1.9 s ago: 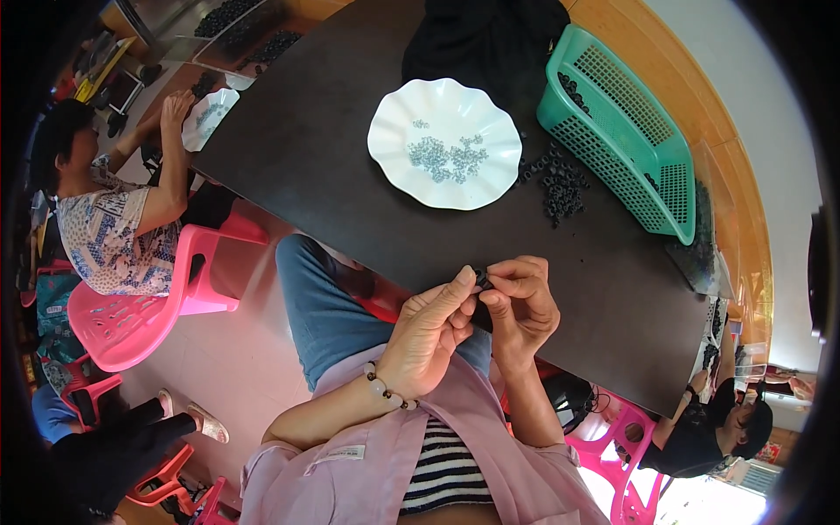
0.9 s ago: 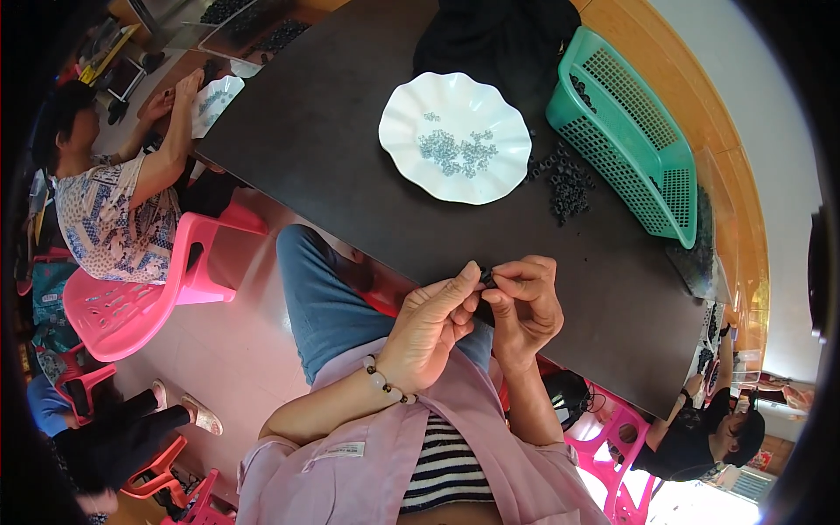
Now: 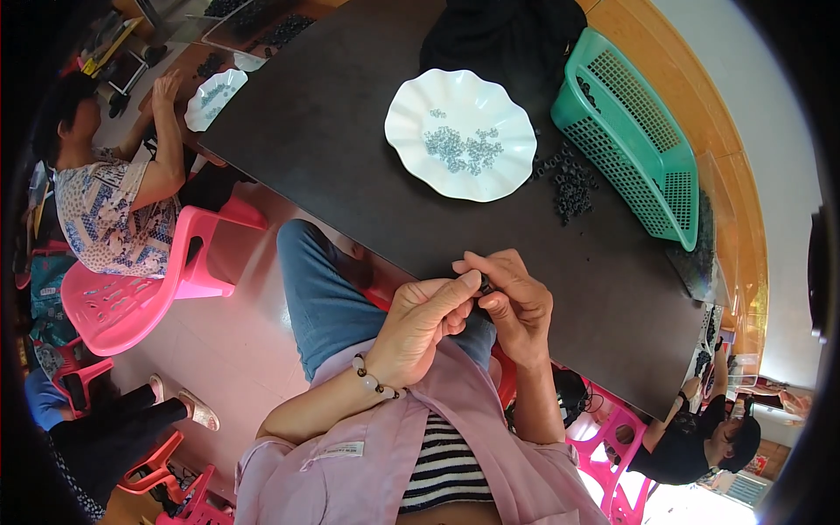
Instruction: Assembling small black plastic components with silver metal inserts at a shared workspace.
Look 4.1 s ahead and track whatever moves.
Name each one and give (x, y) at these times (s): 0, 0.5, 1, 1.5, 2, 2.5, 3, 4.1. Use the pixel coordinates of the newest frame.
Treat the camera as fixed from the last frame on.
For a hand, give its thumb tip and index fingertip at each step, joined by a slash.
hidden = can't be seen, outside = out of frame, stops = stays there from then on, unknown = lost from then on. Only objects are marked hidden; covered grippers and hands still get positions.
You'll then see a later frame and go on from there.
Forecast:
round black plastic component: (483, 285) (486, 300) (486, 309) (480, 299) (473, 287) (473, 291) (466, 282) hidden
left hand: (466, 275)/(477, 296) (472, 292)/(477, 323) (471, 306)/(485, 320) (465, 299)/(483, 301) (455, 290)/(475, 294) (455, 283)/(467, 310) (453, 281)/(463, 305) (466, 285)/(480, 301)
right hand: (483, 300)/(475, 256) (481, 320)/(472, 284) (477, 327)/(468, 295) (492, 331)/(473, 267) (463, 303)/(486, 286) (475, 298)/(486, 292) (476, 287)/(482, 283) (458, 317)/(452, 268)

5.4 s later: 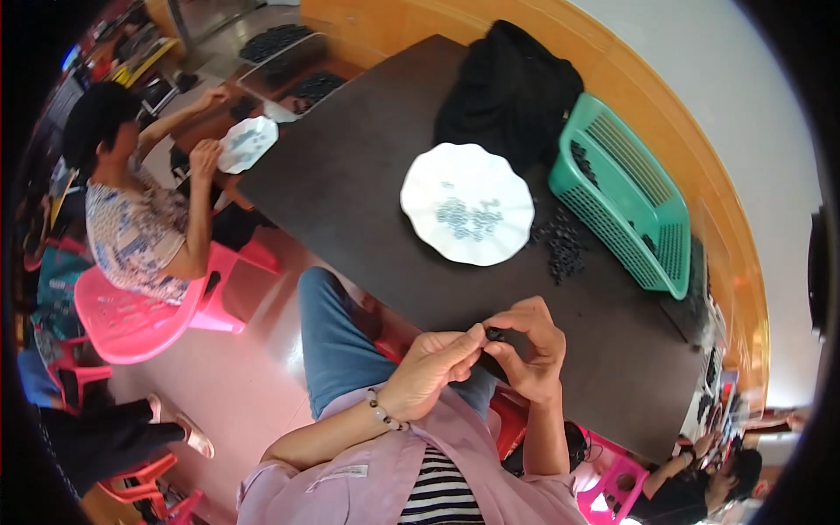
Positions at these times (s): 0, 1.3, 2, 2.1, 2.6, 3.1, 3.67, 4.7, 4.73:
round black plastic component: hidden hidden hidden hidden (536, 278) (504, 329) (481, 330) (455, 315) (455, 315)
left hand: (473, 328)/(492, 354) (465, 312)/(479, 321) (462, 317)/(477, 329) (463, 317)/(478, 329) (475, 316)/(492, 326) (492, 323)/(513, 322) (471, 324)/(489, 330) (444, 311)/(462, 318) (445, 312)/(462, 318)
right hand: (489, 342)/(497, 322) (718, 289)/(719, 295) (546, 253)/(542, 235) (541, 250)/(537, 233) (536, 290)/(540, 270) (505, 341)/(509, 319) (512, 324)/(513, 303) (455, 187)/(453, 178) (453, 187)/(451, 178)

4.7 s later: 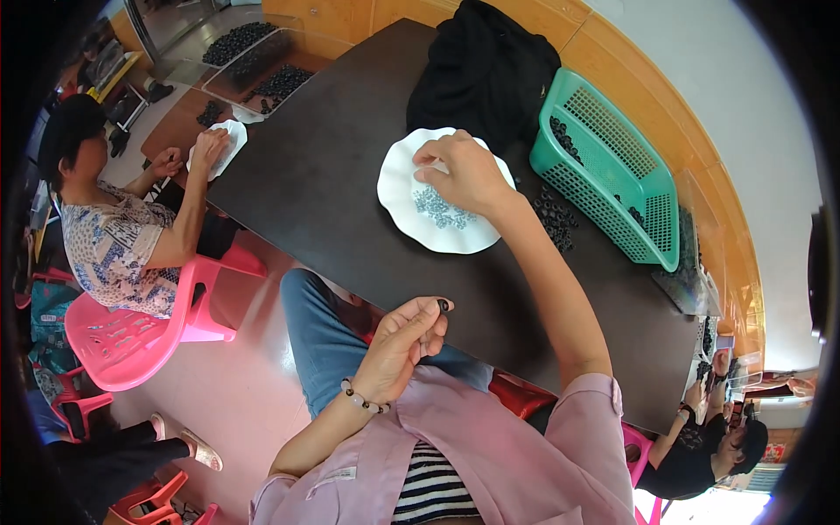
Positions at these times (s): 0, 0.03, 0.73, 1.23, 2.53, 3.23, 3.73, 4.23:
round black plastic component: (442, 306) (442, 306) (444, 304) (462, 300) (451, 307) stops
small silver metal insert: hidden hidden (474, 191) (473, 294) (451, 307) stops
right hand: (430, 171)/(428, 163) (428, 172)/(426, 163) (483, 185)/(475, 189) (483, 295)/(477, 285) (578, 261)/(576, 258) (583, 255)/(585, 246) (578, 248)/(580, 242) (582, 260)/(574, 246)

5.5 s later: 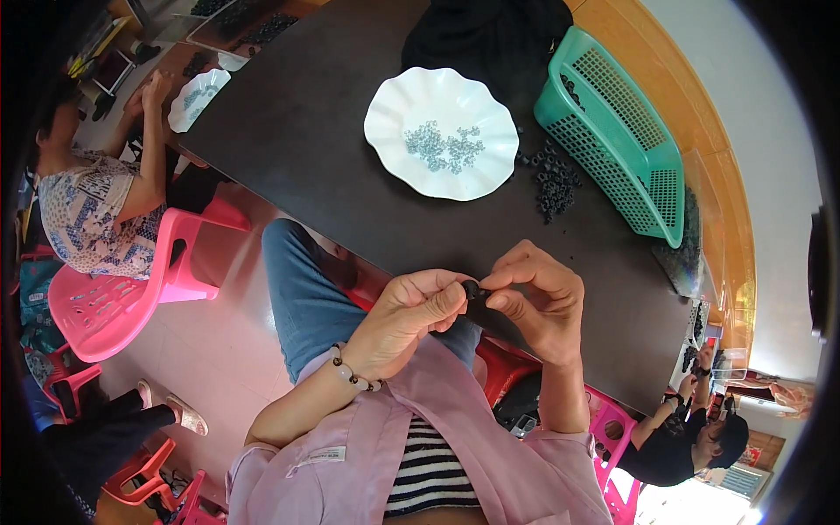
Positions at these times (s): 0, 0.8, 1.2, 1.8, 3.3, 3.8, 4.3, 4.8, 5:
round black plastic component: (470, 290) (466, 292) (476, 335) hidden hidden hidden hidden hidden hidden
left hand: (454, 286)/(475, 285) (458, 289)/(472, 287) (463, 340)/(473, 329) (480, 382)/(485, 370) (467, 275)/(483, 285) (466, 279)/(481, 287) (466, 278)/(483, 285) (467, 274)/(484, 279) (475, 264)/(491, 273)
right hand: (483, 301)/(487, 283) (479, 303)/(484, 284) (479, 349)/(465, 316) (489, 367)/(477, 365) (711, 227)/(713, 227) (589, 193)/(589, 180) (558, 173)/(556, 165) (558, 168)/(558, 159) (567, 191)/(557, 180)

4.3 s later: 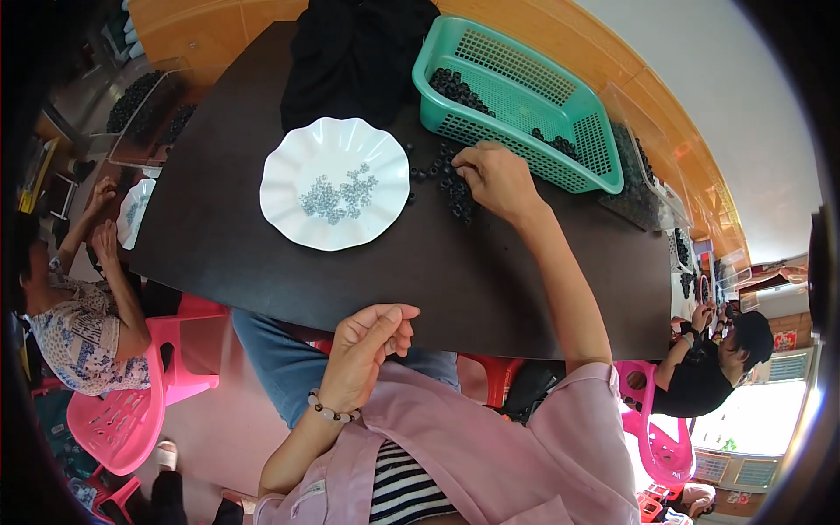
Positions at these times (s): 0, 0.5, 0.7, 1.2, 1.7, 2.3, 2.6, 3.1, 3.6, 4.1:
round black plastic component: hidden hidden (455, 188) (429, 291) (377, 296) (371, 296) (344, 304) (347, 309) (345, 308) (359, 283)
left hand: (394, 312)/(415, 311) (393, 309)/(414, 306) (396, 298)/(418, 299) (410, 294)/(430, 300) (359, 305)/(375, 300) (350, 306)/(364, 304) (339, 312)/(357, 299) (337, 315)/(357, 303) (333, 314)/(354, 302) (346, 289)/(369, 281)
right hand: (465, 171)/(461, 163) (461, 166)/(460, 158) (465, 191)/(455, 183) (439, 292)/(427, 281) (397, 295)/(381, 291) (393, 295)/(377, 281) (402, 230)/(391, 218) (362, 168)/(362, 166) (350, 165)/(359, 162) (372, 179)/(367, 181)

